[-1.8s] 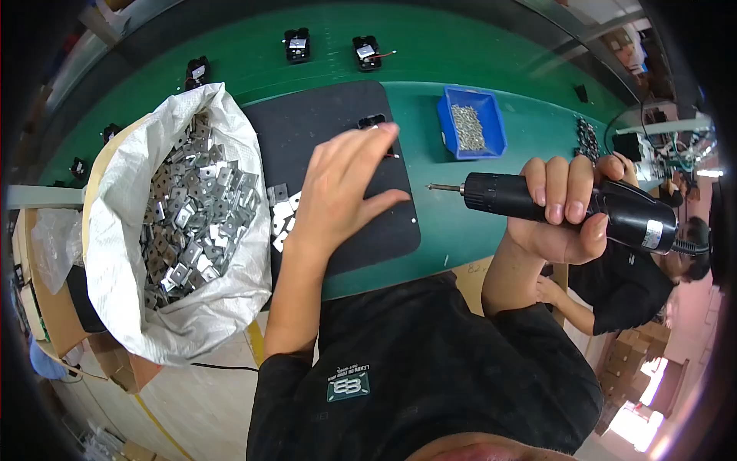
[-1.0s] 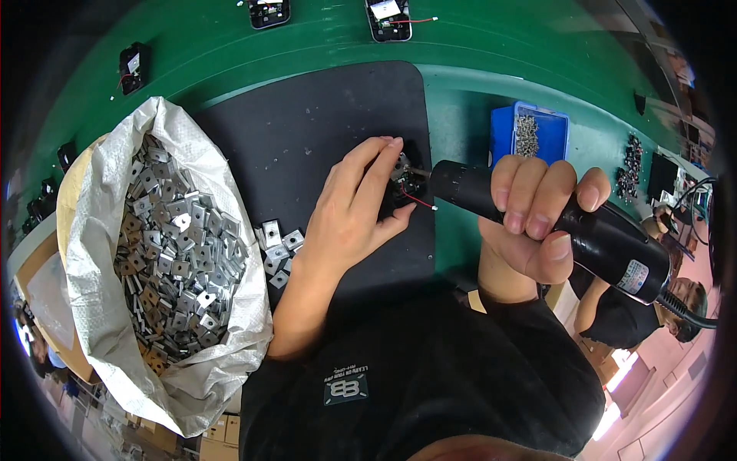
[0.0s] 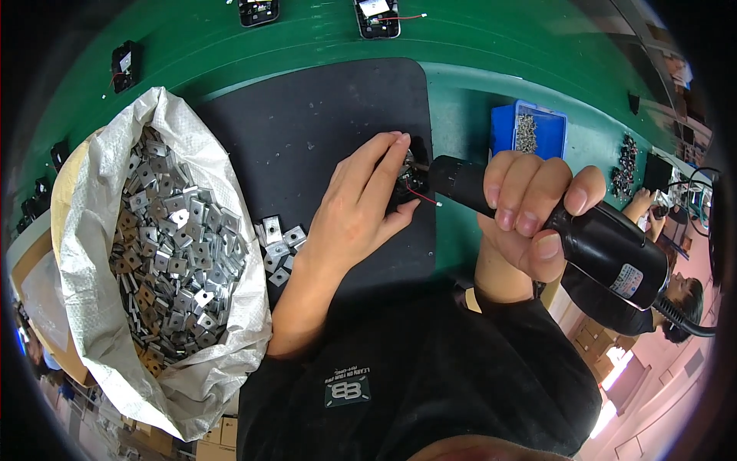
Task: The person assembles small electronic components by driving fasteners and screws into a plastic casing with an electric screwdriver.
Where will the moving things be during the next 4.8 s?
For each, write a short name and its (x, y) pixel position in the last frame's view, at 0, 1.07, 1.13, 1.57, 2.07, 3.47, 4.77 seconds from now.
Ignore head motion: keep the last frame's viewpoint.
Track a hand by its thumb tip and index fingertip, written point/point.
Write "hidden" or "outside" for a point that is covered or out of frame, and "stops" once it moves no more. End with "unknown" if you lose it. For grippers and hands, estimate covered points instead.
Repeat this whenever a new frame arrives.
black electric screwdriver: (550, 221) (652, 332) (661, 325) (688, 292) (691, 286) (689, 266) (678, 286)
black plastic casing with red wire: (405, 176) (380, 157) (383, 146) (444, 28) (587, 58) stops
left hand: (402, 199)/(407, 140) (389, 184)/(378, 119) (393, 178)/(377, 106) (451, 55)/outside unknown
right hand: (541, 259)/(577, 206) (635, 387)/(647, 383) (637, 384)/(656, 377) (670, 314)/(695, 280) (671, 310)/(697, 280) (683, 296)/(704, 256) (672, 331)/(696, 315)

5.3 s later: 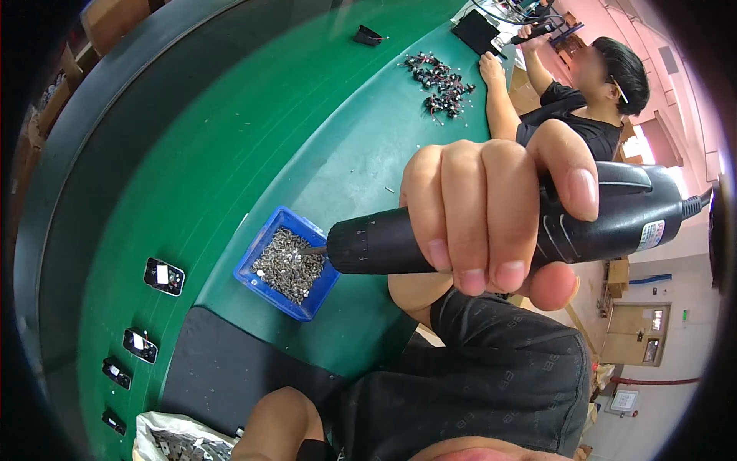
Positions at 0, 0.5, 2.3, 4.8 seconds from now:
black electric screwdriver: (501, 227) (499, 209) (381, 209) (326, 219)
right hand: (562, 309)/(600, 204) (536, 305)/(576, 180) (452, 280)/(448, 177) (377, 265)/(362, 185)

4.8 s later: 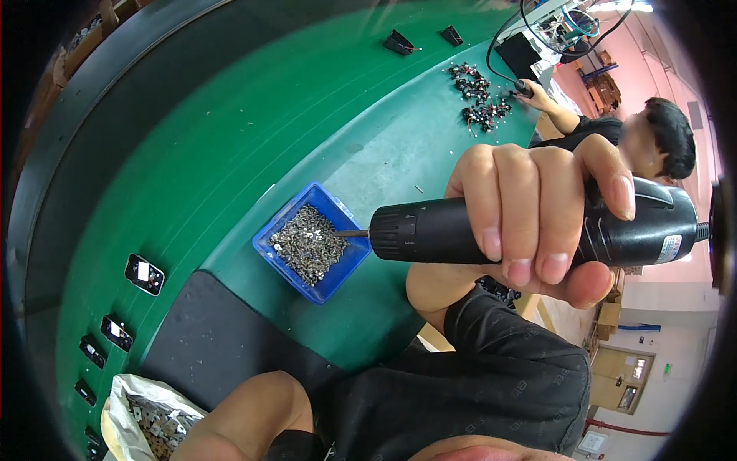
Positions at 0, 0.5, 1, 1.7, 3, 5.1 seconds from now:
black electric screwdriver: (533, 228) (516, 223) (541, 209) (580, 168) (559, 227) (483, 102)
right hand: (596, 303)/(630, 206) (578, 300)/(608, 202) (580, 288)/(610, 189) (582, 244)/(594, 142) (592, 289)/(615, 239) (551, 32)/outside

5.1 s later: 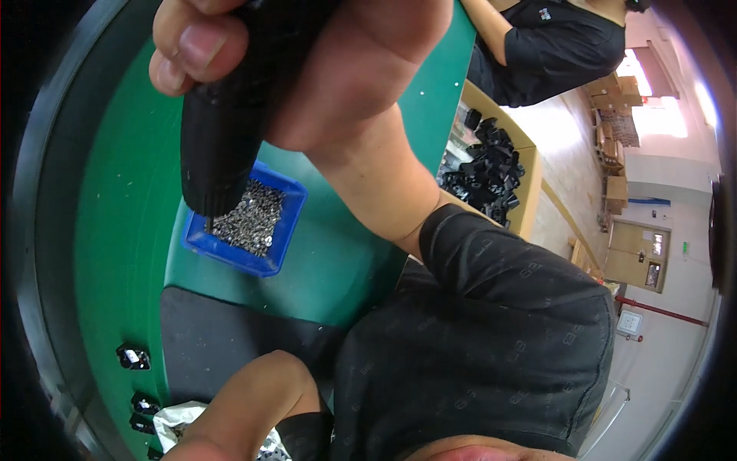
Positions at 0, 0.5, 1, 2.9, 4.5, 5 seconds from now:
black electric screwdriver: (263, 46) (271, 39) (277, 43) (280, 34) (266, 92) (263, 84)

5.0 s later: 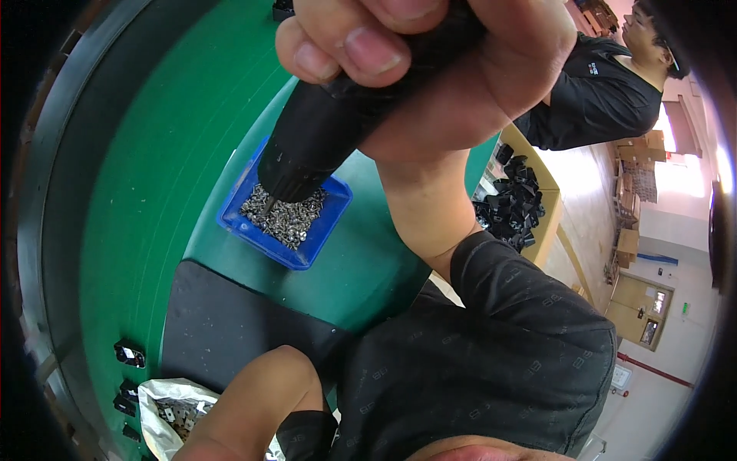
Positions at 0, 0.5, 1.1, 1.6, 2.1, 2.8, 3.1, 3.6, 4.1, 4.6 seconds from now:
black electric screwdriver: (397, 58) (403, 47) (387, 65) (364, 85) (359, 85) (399, 73) (379, 62) (445, 71) (482, 10) outside

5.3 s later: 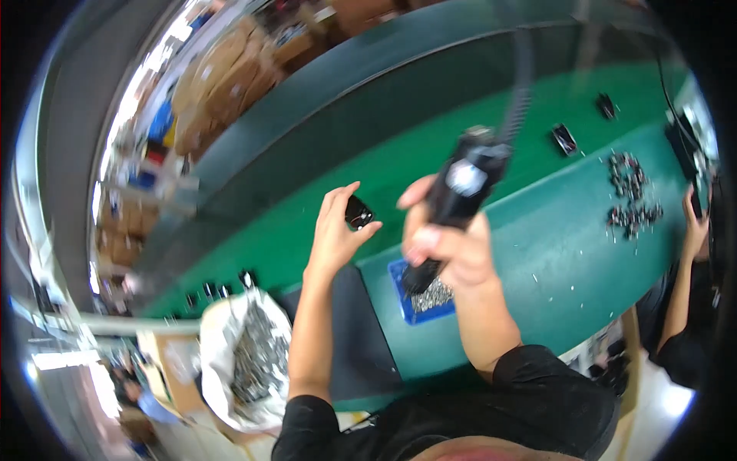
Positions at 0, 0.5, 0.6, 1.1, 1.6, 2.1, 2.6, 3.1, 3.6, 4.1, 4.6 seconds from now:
black electric screwdriver: (453, 207) (461, 240) (473, 247) (470, 273) (454, 287) (458, 281) (456, 287) (415, 316) (401, 327) (380, 333) (322, 334)
black plastic casing with red wire: (358, 212) (335, 318) (337, 325) (341, 323) (341, 323) (341, 323) (341, 323) (341, 323) (341, 323) (341, 323) (348, 323)
square metal bracket: hidden hidden hidden hidden (323, 349) (332, 331) (342, 320) stops
small silver screw: hidden hidden hidden hidden hidden hidden hidden (373, 319) (366, 334) (350, 338) (306, 332)
left hand: (374, 225)/(357, 183) (357, 340)/(337, 308) (350, 344)/(324, 316) (317, 354)/(306, 345) (320, 355)/(320, 347) (334, 334)/(325, 329) (344, 321)/(333, 308) (395, 333)/(378, 315) (396, 336)/(384, 330) (387, 343)/(370, 328) (366, 339)/(333, 309)
right hand: (422, 233)/(406, 193) (447, 232)/(448, 202) (457, 239)/(461, 208) (471, 270)/(461, 226) (458, 293)/(455, 244) (459, 280)/(453, 233) (465, 291)/(452, 244) (425, 341)/(413, 293) (408, 355)/(394, 307) (383, 364)/(371, 317) (328, 347)/(310, 314)

